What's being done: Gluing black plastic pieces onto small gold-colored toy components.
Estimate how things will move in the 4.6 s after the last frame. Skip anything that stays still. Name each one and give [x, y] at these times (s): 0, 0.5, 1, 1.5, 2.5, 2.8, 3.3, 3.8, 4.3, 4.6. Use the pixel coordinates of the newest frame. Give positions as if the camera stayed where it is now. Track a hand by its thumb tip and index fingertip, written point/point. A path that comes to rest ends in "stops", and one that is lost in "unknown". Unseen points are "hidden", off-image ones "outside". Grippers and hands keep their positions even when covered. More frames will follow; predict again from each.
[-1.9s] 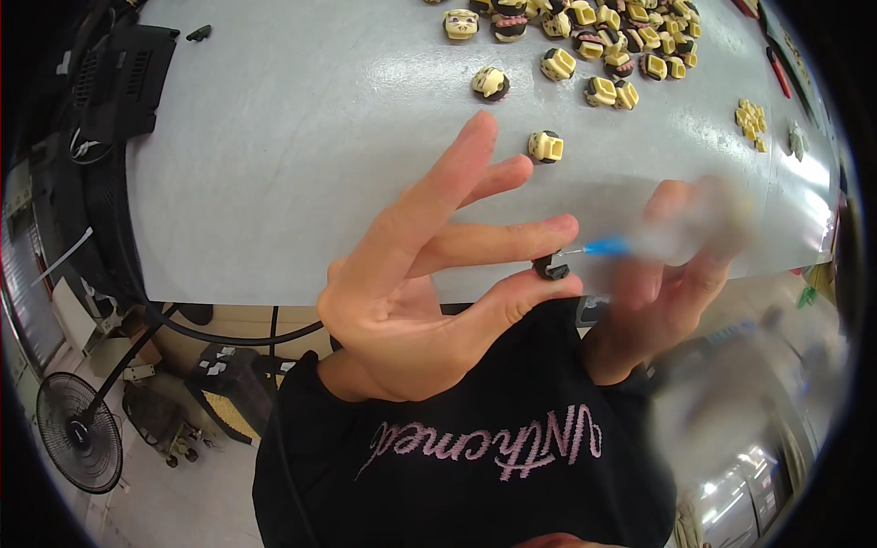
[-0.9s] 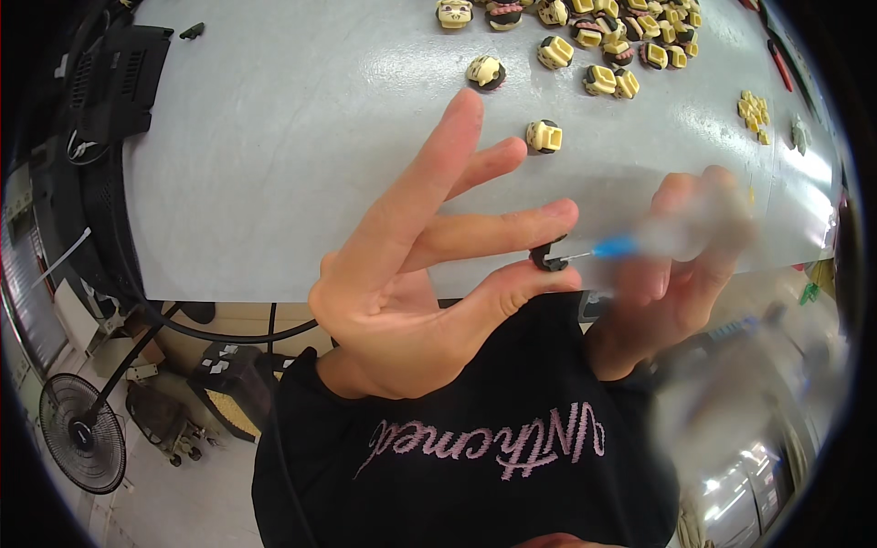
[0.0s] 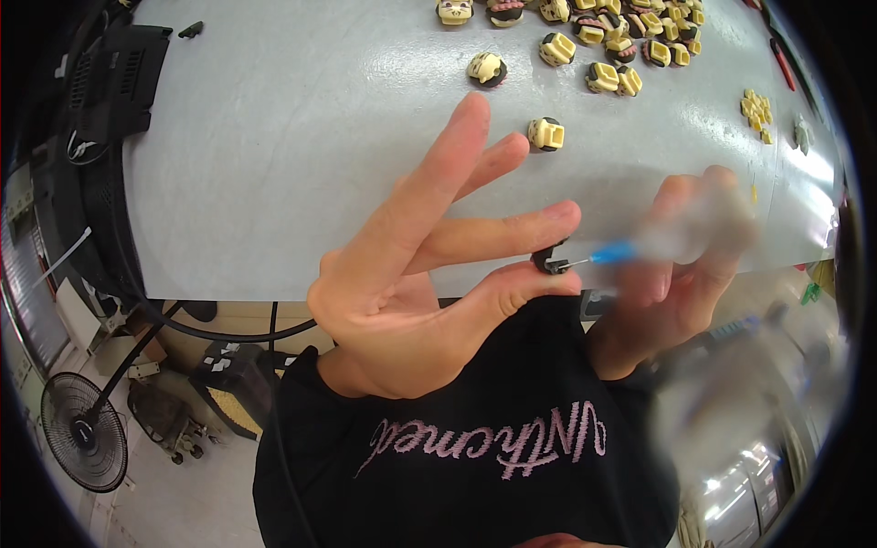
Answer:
small curved black plastic piece: [547, 260] [545, 273] [530, 262] [512, 257] [548, 328] [556, 339] [561, 343] [594, 354] [592, 356] [591, 347]
glue bottle with blue needle tip: [685, 233] [754, 220] [742, 193] [731, 191] stops
small gold toy head: hidden hidden hidden hidden [575, 328] [579, 331] [582, 343] [605, 367] [594, 372] [581, 352]
left hand: [555, 309]/[468, 102] [554, 316]/[471, 109] [549, 304]/[463, 107] [525, 266]/[446, 113] [542, 335]/[536, 200] [550, 343]/[568, 237] [545, 341]/[596, 254] [573, 367]/[611, 312] [513, 425]/[529, 295] [494, 414]/[509, 312]
right hand: [761, 243]/[707, 171] [769, 259]/[763, 187] [726, 195]/[764, 166] [777, 227]/[796, 199] [578, 346]/[595, 255] [580, 344]/[590, 251] [580, 359]/[570, 262] [589, 386]/[582, 290] [579, 401]/[575, 344] [564, 378]/[570, 322]

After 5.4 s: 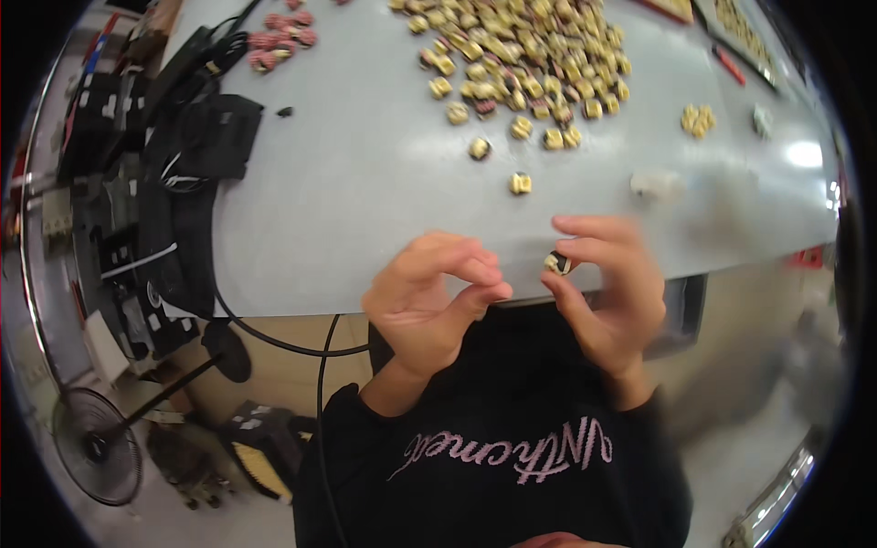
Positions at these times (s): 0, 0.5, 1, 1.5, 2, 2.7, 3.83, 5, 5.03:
small gold toy head: [556, 263] [531, 121] [496, 299] hidden hidden hidden hidden hidden hidden
left hand: [498, 294]/[471, 254] [458, 238]/[451, 216] [471, 258]/[452, 236] [478, 259]/[466, 258] [426, 246]/[407, 204] [482, 348]/[452, 288] [472, 313]/[489, 282] [483, 322]/[505, 311] [483, 322]/[504, 312]
right hand: [548, 277]/[564, 241] [540, 139]/[531, 96] [486, 294]/[478, 258] [549, 89]/[532, 59] [547, 97]/[539, 63] [531, 314]/[556, 296] [531, 302]/[529, 292] [542, 308]/[539, 291] [543, 307]/[538, 292]

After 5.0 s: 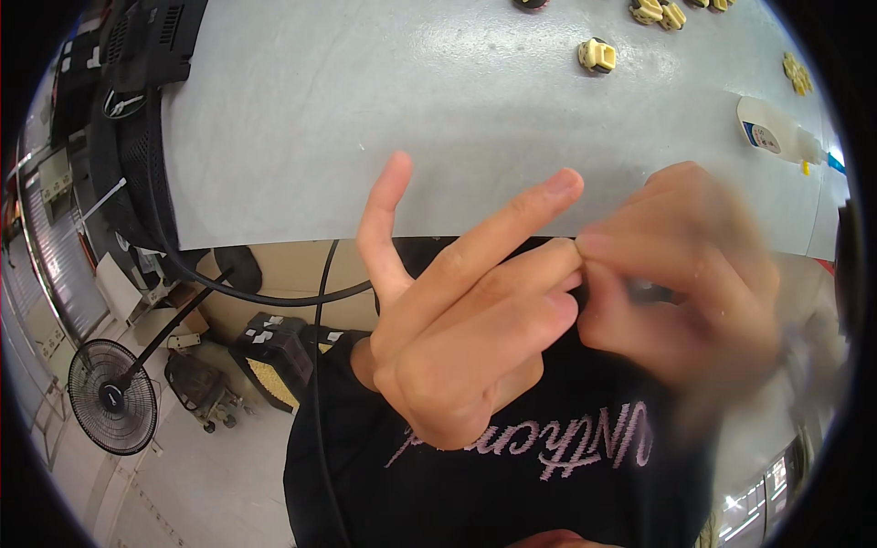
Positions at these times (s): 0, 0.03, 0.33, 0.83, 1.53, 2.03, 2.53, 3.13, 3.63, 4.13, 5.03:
left hand: [516, 270]/[566, 276] [516, 270]/[564, 277] [499, 281]/[561, 287] [511, 271]/[547, 309] [515, 284]/[524, 336] [519, 264]/[514, 312] [527, 253]/[528, 320] [518, 273]/[512, 344] [524, 286]/[523, 356] [535, 280]/[513, 352] [502, 274]/[539, 324]
right hand: [608, 256]/[621, 239] [608, 256]/[619, 240] [614, 268]/[621, 243] [600, 277]/[628, 248] [617, 275]/[635, 250] [594, 281]/[632, 251] [581, 265]/[639, 252] [629, 244]/[650, 260] [581, 265]/[624, 271] [581, 273]/[642, 268] [603, 251]/[642, 252]

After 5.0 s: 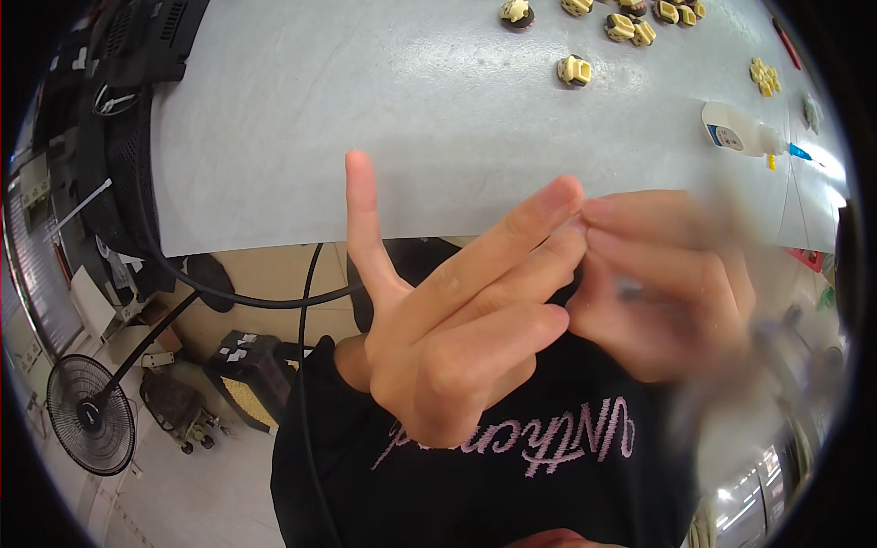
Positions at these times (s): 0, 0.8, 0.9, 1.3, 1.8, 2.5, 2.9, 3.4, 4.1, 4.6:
left hand: [492, 269]/[533, 308] [538, 266]/[534, 296] [541, 268]/[537, 298] [520, 270]/[522, 316] [502, 263]/[518, 319] [517, 271]/[524, 328] [515, 251]/[523, 309] [527, 261]/[526, 326] [551, 249]/[503, 276] [549, 263]/[521, 324]
right hand: [583, 244]/[620, 238] [584, 242]/[604, 235] [582, 246]/[604, 235] [598, 239]/[620, 220] [590, 239]/[628, 229] [585, 267]/[620, 245] [597, 240]/[634, 218] [606, 244]/[628, 226] [632, 241]/[644, 213] [590, 298]/[634, 240]

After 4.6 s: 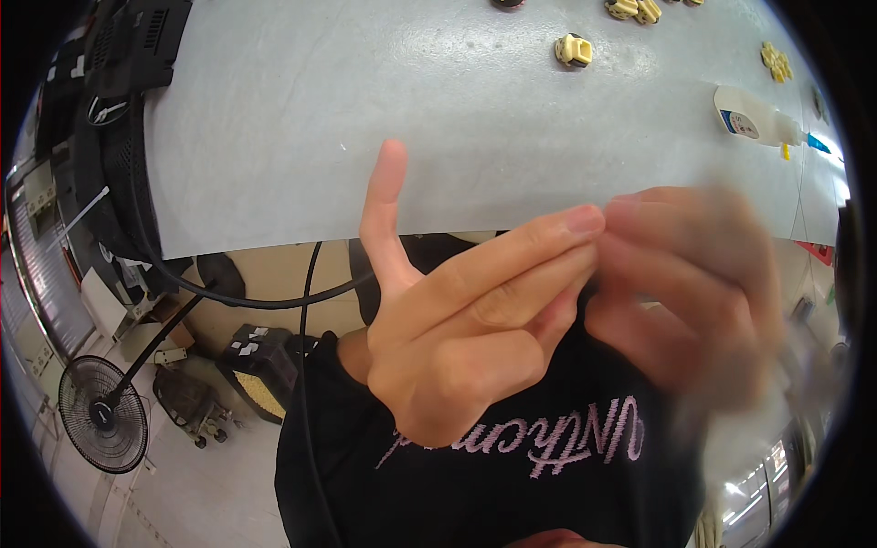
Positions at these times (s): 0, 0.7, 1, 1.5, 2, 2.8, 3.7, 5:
left hand: [549, 260]/[515, 329] [512, 273]/[515, 346] [520, 270]/[513, 343] [517, 277]/[511, 345] [523, 278]/[494, 334] [549, 289]/[520, 368] [569, 296]/[504, 335] [555, 305]/[502, 347]
right hand: [594, 298]/[641, 238] [567, 294]/[622, 231] [557, 289]/[643, 222] [609, 247]/[647, 215] [630, 237]/[641, 229] [628, 262]/[662, 243] [615, 259]/[654, 241] [631, 272]/[655, 254]

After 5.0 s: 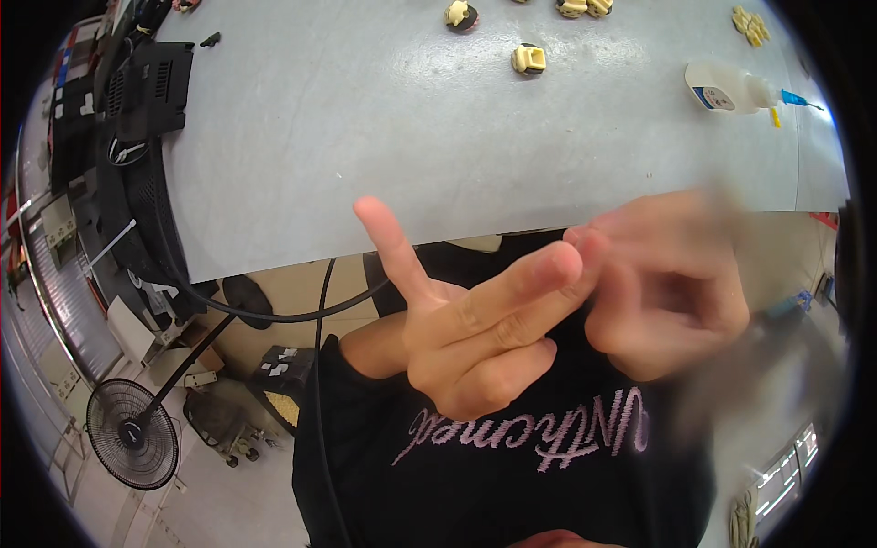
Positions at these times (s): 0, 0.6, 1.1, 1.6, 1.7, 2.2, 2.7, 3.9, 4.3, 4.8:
left hand: [544, 301]/[496, 343] [549, 303]/[506, 335] [554, 327]/[524, 346] [576, 331]/[539, 347] [561, 340]/[527, 351] [571, 288]/[526, 288] [540, 221]/[523, 202] [562, 256]/[562, 260] [589, 310]/[549, 302] [590, 256]/[562, 251]
right hand: [600, 262]/[615, 241] [615, 262]/[624, 241] [617, 260]/[644, 247] [620, 255]/[647, 262] [625, 251]/[648, 258] [642, 274]/[672, 253] [644, 205]/[616, 110] [659, 257]/[578, 119] [671, 261]/[600, 117] [652, 229]/[635, 106]

